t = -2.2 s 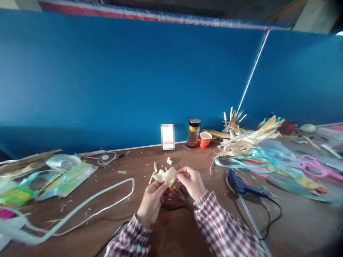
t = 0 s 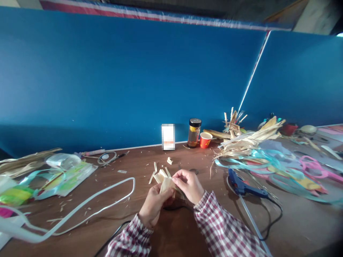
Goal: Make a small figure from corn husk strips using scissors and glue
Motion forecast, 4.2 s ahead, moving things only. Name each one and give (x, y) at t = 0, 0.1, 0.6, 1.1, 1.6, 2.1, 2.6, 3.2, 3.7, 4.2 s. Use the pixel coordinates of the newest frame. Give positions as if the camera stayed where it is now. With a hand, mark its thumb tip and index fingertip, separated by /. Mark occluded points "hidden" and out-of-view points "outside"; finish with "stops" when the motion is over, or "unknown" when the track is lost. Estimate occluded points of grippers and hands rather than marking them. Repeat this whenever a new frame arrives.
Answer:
wide pale corn husk piece: (167, 185) (166, 185) (165, 184) (169, 184) (170, 180) (166, 184) (167, 186) (168, 185) (167, 184) (153, 178)
left hand: (175, 186)/(173, 191) (175, 185)/(172, 190) (174, 185)/(172, 193) (178, 189)/(177, 190) (175, 185)/(175, 186) (175, 186)/(173, 187) (178, 189)/(175, 190) (178, 189)/(175, 190) (175, 187)/(172, 189) (161, 178)/(160, 179)
right hand: (173, 178)/(174, 181) (173, 178)/(174, 180) (171, 182)/(171, 179) (173, 176)/(174, 178) (175, 174)/(177, 177) (171, 181)/(172, 179) (170, 184)/(175, 181) (173, 179)/(173, 182) (179, 170)/(177, 176) (189, 181)/(190, 177)

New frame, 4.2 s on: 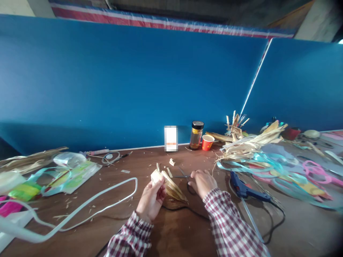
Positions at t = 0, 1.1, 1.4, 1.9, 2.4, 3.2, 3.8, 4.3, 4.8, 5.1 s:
wide pale corn husk piece: (156, 178) (152, 175) stops
black-handled scissors: (187, 178) (178, 179) (175, 184) (174, 193) stops
left hand: (164, 178)/(163, 179) (156, 178)/(157, 176) (155, 177)/(156, 176) (152, 176)/(152, 175) (152, 175)/(152, 175) (153, 175)/(152, 175) (153, 176)/(153, 175) (153, 176)/(152, 179) stops
right hand: (191, 183)/(192, 178) (178, 184)/(174, 175) (180, 192)/(170, 188) (181, 194)/(169, 202) (183, 195)/(171, 201) (184, 195)/(171, 201) (183, 196)/(171, 202) (184, 197)/(172, 203) stops

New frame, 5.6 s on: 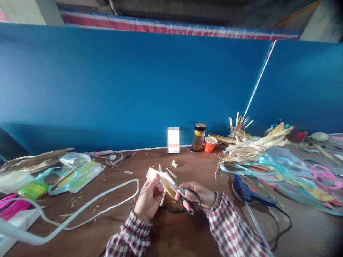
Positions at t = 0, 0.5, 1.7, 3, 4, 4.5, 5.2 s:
wide pale corn husk piece: (153, 176) (152, 177) (152, 176) (158, 178) (168, 183) (171, 184) (167, 179)
black-handled scissors: (179, 191) (178, 190) (182, 188) (191, 179) (184, 178) stops
narrow corn husk strip: hidden hidden hidden hidden (175, 178) (181, 182) (189, 168)
left hand: (157, 177)/(157, 177) (159, 177)/(159, 177) (160, 177)/(157, 180) (163, 180)/(162, 179) (177, 185)/(175, 186) (176, 185)/(175, 185) (171, 183)/(170, 184)
right hand: (186, 193)/(177, 199) (181, 196)/(176, 200) (186, 185)/(179, 197) (191, 184)/(195, 178) (178, 184)/(180, 187) (181, 182)/(181, 185) (189, 172)/(189, 176)

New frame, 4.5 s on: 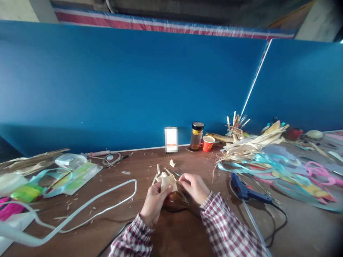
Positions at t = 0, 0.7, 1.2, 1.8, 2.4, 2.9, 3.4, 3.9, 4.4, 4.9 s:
wide pale corn husk piece: (168, 183) (165, 179) (166, 182) (169, 184) (172, 188) (173, 187) (176, 190) (175, 177) (170, 179) (169, 177)
narrow corn husk strip: (178, 181) (187, 167) (177, 174) (168, 167) stops
left hand: (174, 184)/(173, 185) (169, 182)/(167, 184) (174, 184)/(171, 187) (171, 182)/(174, 183) (172, 183)/(172, 188) (169, 181)/(170, 187) (173, 184)/(173, 191) (172, 186)/(171, 175) (172, 183)/(173, 182) (172, 184)/(173, 182)
right hand: (179, 181)/(179, 185) (187, 171)/(187, 176) (180, 177)/(179, 181) (175, 181)/(176, 186) (177, 178)/(176, 183) (178, 177)/(176, 183) (177, 180)/(178, 185) (181, 175)/(185, 178) (175, 184)/(175, 181) (175, 180)/(177, 181)

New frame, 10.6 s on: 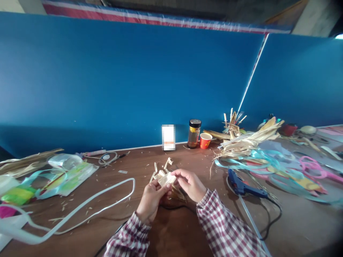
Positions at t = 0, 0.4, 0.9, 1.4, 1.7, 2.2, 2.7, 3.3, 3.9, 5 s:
wide pale corn husk piece: (167, 179) (168, 180) (166, 182) (169, 183) (169, 183) (170, 183) (169, 185) (156, 178) (153, 176) (150, 175)
black-handled scissors: hidden hidden hidden (175, 172) (175, 172) (175, 172) (175, 172) (183, 177) (176, 176) (171, 193)
left hand: (172, 183)/(171, 180) (172, 184)/(171, 180) (172, 185)/(171, 182) (173, 187)/(171, 187) (174, 186)/(172, 188) (175, 187)/(172, 188) (176, 190)/(175, 191) (162, 178)/(161, 179) (157, 177)/(157, 176) (151, 177)/(152, 175)
right hand: (177, 178)/(171, 176) (175, 178)/(172, 176) (174, 184)/(172, 180) (176, 186)/(177, 184) (176, 183)/(177, 184) (177, 180)/(178, 177) (177, 181)/(176, 177) (188, 183)/(187, 178) (175, 181)/(173, 172) (180, 196)/(169, 199)

